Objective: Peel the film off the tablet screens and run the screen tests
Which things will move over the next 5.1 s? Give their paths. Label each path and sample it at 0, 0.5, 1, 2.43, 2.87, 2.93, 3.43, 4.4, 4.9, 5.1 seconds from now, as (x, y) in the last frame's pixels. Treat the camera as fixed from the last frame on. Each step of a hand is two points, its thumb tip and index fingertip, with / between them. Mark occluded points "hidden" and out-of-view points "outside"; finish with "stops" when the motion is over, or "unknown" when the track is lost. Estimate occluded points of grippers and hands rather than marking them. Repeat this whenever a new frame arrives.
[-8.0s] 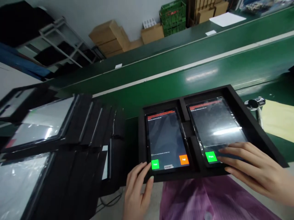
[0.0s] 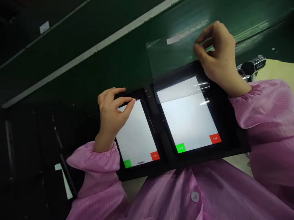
clear screen film: (137, 134) (137, 134) (137, 134) (110, 181) (110, 156) (110, 151) (113, 119) hidden hidden (121, 129)
clear screen film: (177, 68) (176, 68) (175, 75) (188, 117) stops
left hand: (132, 98)/(133, 100) (135, 96)/(135, 99) (171, 141)/(193, 131) outside (68, 174)/(69, 171) (67, 167)/(69, 164) (86, 156)/(102, 139) unknown
right hand: (196, 49)/(196, 45) (195, 48)/(193, 46) (192, 54)/(188, 51) unknown

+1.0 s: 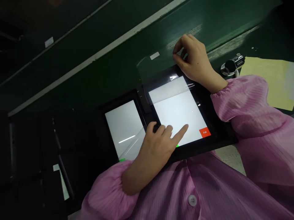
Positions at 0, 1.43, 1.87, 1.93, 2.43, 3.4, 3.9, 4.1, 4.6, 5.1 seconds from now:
clear screen film: (126, 130) (105, 179) (105, 155) (104, 150) (108, 120) hidden hidden (115, 129) (118, 114) (115, 114)
clear screen film: (164, 76) (177, 115) stops
left hand: (160, 136)/(181, 126) outside (63, 172)/(64, 169) (63, 165)/(64, 162) (82, 156)/(99, 140) unknown

